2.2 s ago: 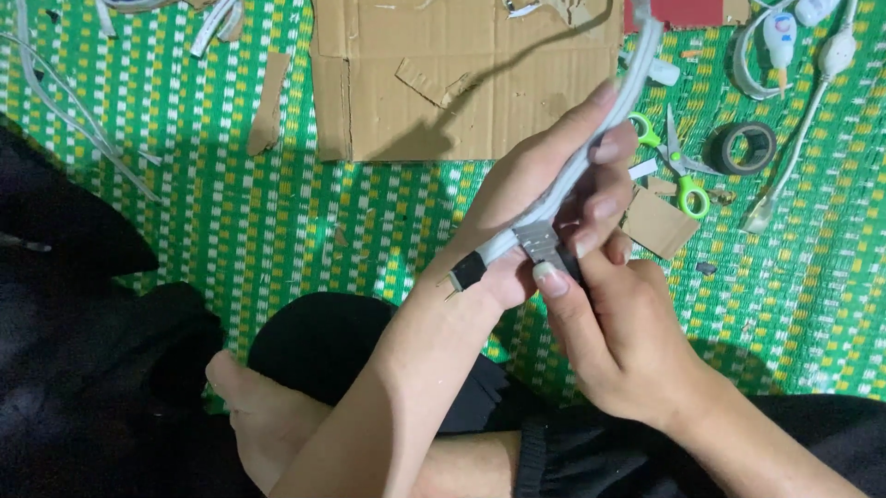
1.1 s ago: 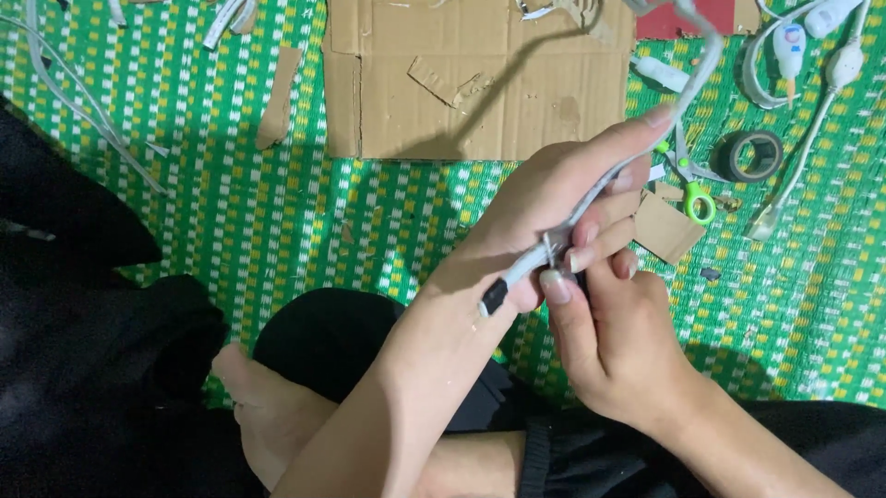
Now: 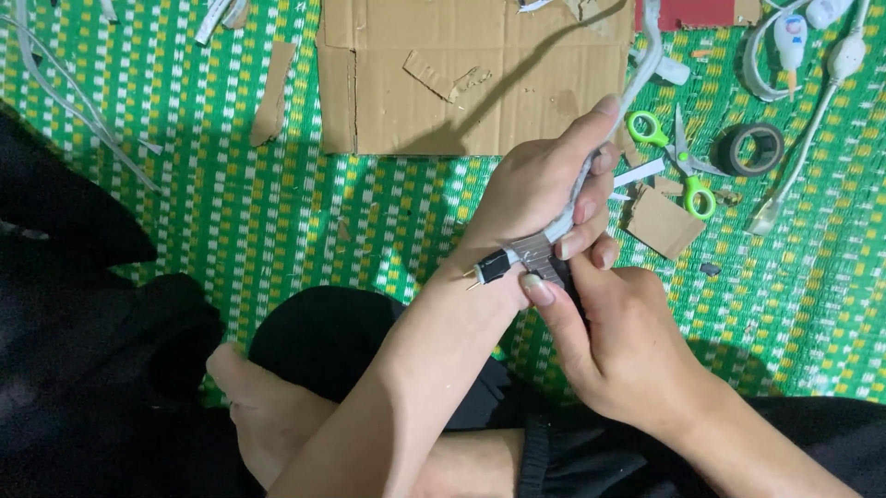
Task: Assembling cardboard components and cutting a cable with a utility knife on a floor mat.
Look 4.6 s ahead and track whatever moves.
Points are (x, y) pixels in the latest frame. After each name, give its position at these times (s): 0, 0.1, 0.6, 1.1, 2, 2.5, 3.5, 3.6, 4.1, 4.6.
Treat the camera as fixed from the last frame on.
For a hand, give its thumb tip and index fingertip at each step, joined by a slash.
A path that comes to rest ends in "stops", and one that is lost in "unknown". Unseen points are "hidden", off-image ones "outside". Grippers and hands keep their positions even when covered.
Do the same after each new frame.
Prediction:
white LED strip cable with black taped end: (609, 133) (610, 133) (663, 74) (632, 95) (684, 90) (681, 95) (682, 96) (681, 99) (685, 109) (678, 95)
orange utility knife: (569, 290) (570, 290) (617, 281) (603, 300) (579, 295) (575, 287) (569, 282) (566, 285) stops
left hand: (604, 101)/(595, 171) (603, 100)/(598, 171) (647, 103)/(638, 175) (605, 92)/(647, 154) (650, 125)/(641, 186) (640, 127)/(622, 165) (642, 130)/(647, 158) (643, 133)/(643, 159) (645, 145)/(626, 174) (639, 126)/(636, 171)
right hand: (539, 289)/(549, 303) (541, 288)/(548, 300) (580, 287)/(576, 260) (555, 316)/(551, 313) (584, 259)/(554, 282) (577, 254)/(574, 311) (572, 251)/(572, 304) (571, 253)/(569, 309) (565, 256)/(562, 315) (564, 258)/(563, 311)

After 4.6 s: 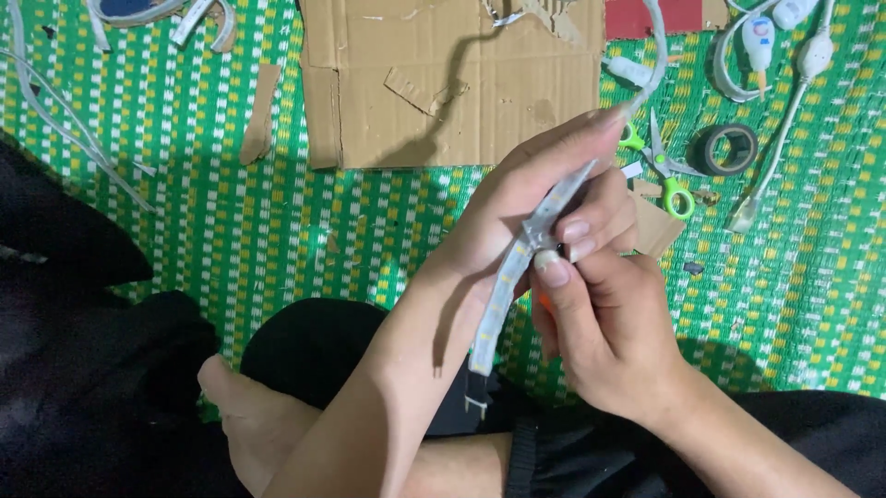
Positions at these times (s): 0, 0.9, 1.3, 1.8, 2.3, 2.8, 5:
white LED strip cable with black taped end: (637, 104) (622, 92) (625, 94) (631, 86) (623, 84) (634, 94) (557, 111)
orange utility knife: (545, 293) (545, 285) (562, 276) (570, 276) (576, 276) (574, 273) (564, 282)
left hand: (604, 134)/(603, 177) (595, 118)/(608, 168) (599, 111)/(609, 167) (603, 116)/(601, 171) (595, 109)/(605, 162) (600, 123)/(611, 168) (542, 86)/(570, 109)
right hand: (547, 263)/(548, 316) (537, 260)/(545, 316) (531, 265)/(543, 317) (541, 262)/(546, 309) (544, 259)/(545, 298) (545, 260)/(548, 309) unknown

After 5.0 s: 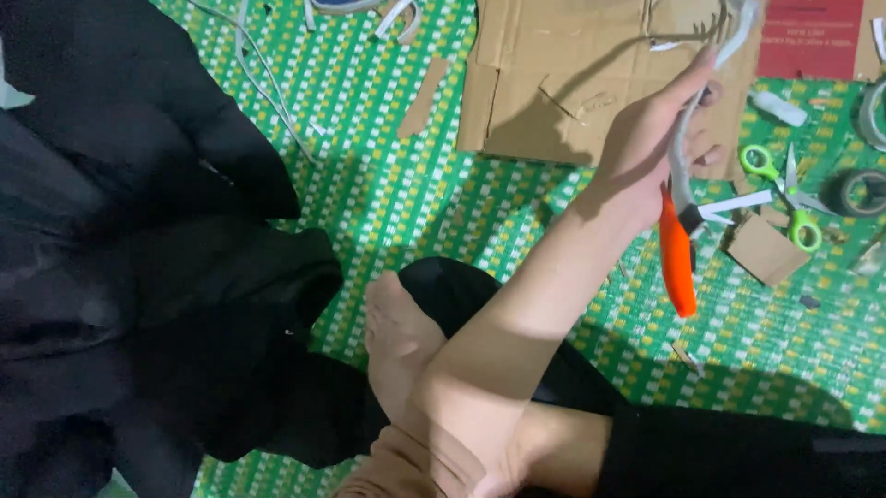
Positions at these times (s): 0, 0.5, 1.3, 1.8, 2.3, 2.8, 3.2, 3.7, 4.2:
white LED strip cable with black taped end: (699, 91) (708, 74) (753, 34) (753, 31) (806, 63) (795, 96) (814, 115) (811, 93) (735, 95)
orange utility knife: (676, 249) (652, 258) (782, 205) (781, 195) (797, 204) (762, 198) (835, 184) (844, 160) (733, 212)
left hand: (694, 65)/(708, 93) (701, 61)/(702, 111) (735, 66)/(730, 132) (732, 80)/(737, 128) (743, 102)/(703, 148) (716, 129)/(732, 165) (747, 163)/(744, 214) (801, 71)/(803, 131) (730, 80)/(810, 103)

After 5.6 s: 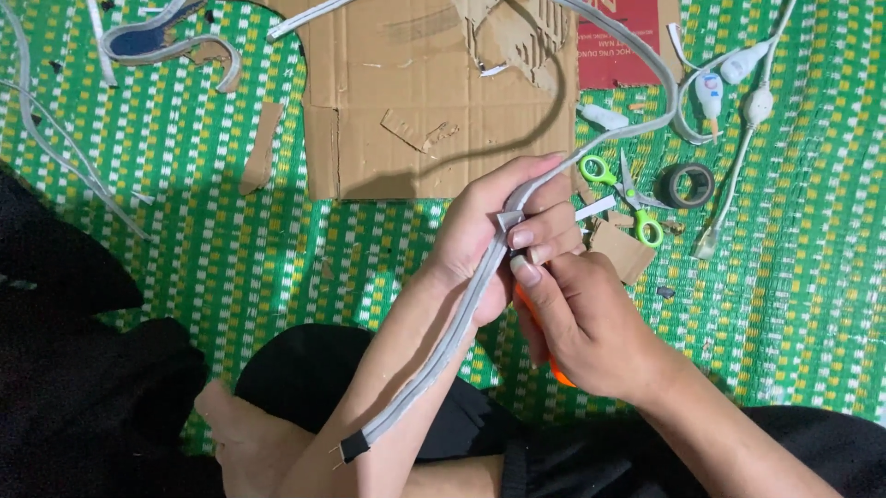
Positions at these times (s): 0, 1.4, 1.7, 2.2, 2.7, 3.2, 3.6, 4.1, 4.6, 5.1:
white LED strip cable with black taped end: (532, 187) (526, 177) (522, 168) (541, 183) (553, 168) (558, 163) (547, 152) (558, 162) (558, 163) (542, 159)
orange utility knife: (526, 297) (524, 290) (520, 289) (513, 301) (512, 307) (512, 309) (520, 326) (501, 328) (516, 326) (519, 314)
left hand: (551, 163)/(512, 210) (534, 155)/(512, 208) (528, 141)/(524, 185) (542, 160)/(542, 200) (543, 166)/(529, 208) (544, 164)/(529, 207) (534, 156)/(530, 202) (548, 169)/(528, 214) (545, 167)/(529, 218) (539, 162)/(533, 204)
right hand: (523, 270)/(533, 332) (521, 260)/(530, 318) (516, 263)/(522, 315) (512, 275)/(518, 327) (508, 280)/(508, 322) (508, 282)/(516, 333) (505, 286)/(507, 337) (500, 305)/(509, 350) (518, 299)/(517, 326) (514, 289)/(514, 323)

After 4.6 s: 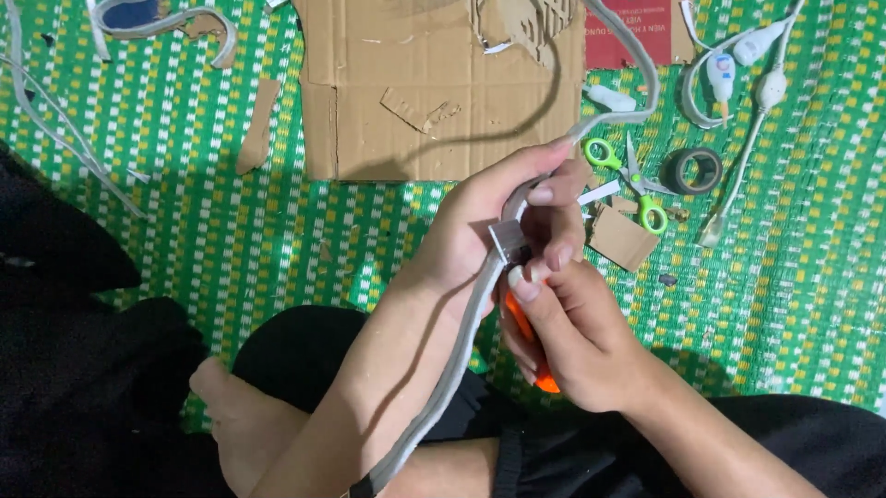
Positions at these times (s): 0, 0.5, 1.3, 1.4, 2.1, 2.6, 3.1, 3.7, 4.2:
white LED strip cable with black taped end: (570, 141) (553, 136) (573, 151) (572, 149) (560, 118) (577, 105) (602, 94) (567, 136) (569, 146)
orange utility knife: (521, 311) (524, 299) (506, 311) (503, 309) (537, 277) (560, 241) (558, 255) (534, 265) (538, 271)
left hand: (555, 146)/(537, 200) (549, 140)/(542, 185) (558, 156)/(534, 200) (555, 157)/(532, 200) (539, 127)/(528, 180) (549, 116)/(632, 175) (580, 88)/(650, 135) (543, 145)/(634, 187) (557, 148)/(639, 209)
right hand: (524, 284)/(521, 311) (520, 273)/(518, 309) (502, 289)/(511, 327) (501, 287)/(509, 323) (503, 292)/(509, 295) (540, 216)/(525, 249) (559, 210)/(526, 232) (532, 227)/(516, 274) (538, 235)/(525, 286)

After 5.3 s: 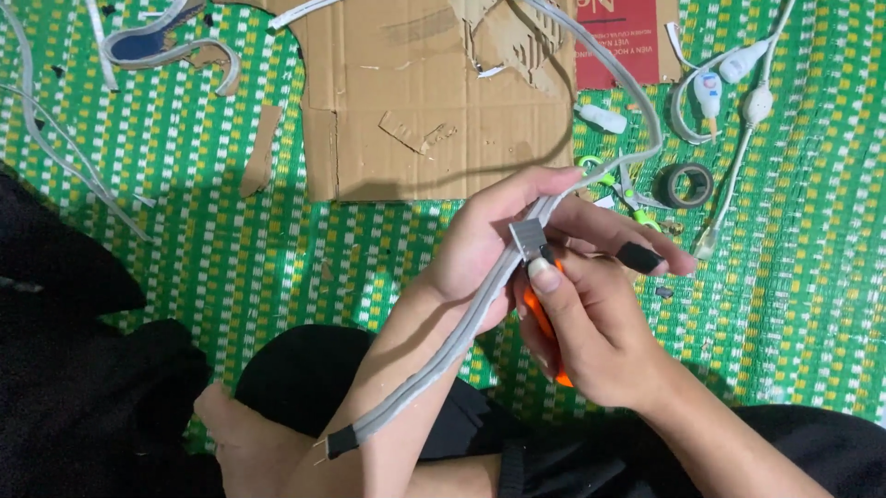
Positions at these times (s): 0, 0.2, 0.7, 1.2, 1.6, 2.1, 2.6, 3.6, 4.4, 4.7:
white LED strip cable with black taped end: (574, 185) (571, 180) (564, 186) (557, 194) (553, 191) (544, 188) (555, 183) (562, 192) (556, 206) (555, 205)
orange utility knife: (540, 304) (542, 298) (536, 305) (523, 305) (519, 305) (514, 308) (537, 296) (528, 302) stops
left hand: (569, 179)/(641, 255) (559, 174)/(634, 249) (552, 173)/(591, 273) (558, 176)/(572, 274) (546, 179)/(573, 262) (537, 170)/(562, 240) (553, 169)/(626, 244) (557, 183)/(584, 276) (562, 192)/(570, 282) (560, 192)/(564, 279)
right hand: (541, 271)/(535, 322) (541, 265)/(534, 313) (540, 277)/(525, 291) (529, 288)/(530, 333) (518, 291)/(532, 341) (514, 295)/(524, 327) (540, 263)/(533, 322) (539, 276)/(526, 319) (537, 282)/(520, 275) (534, 281)/(520, 263)

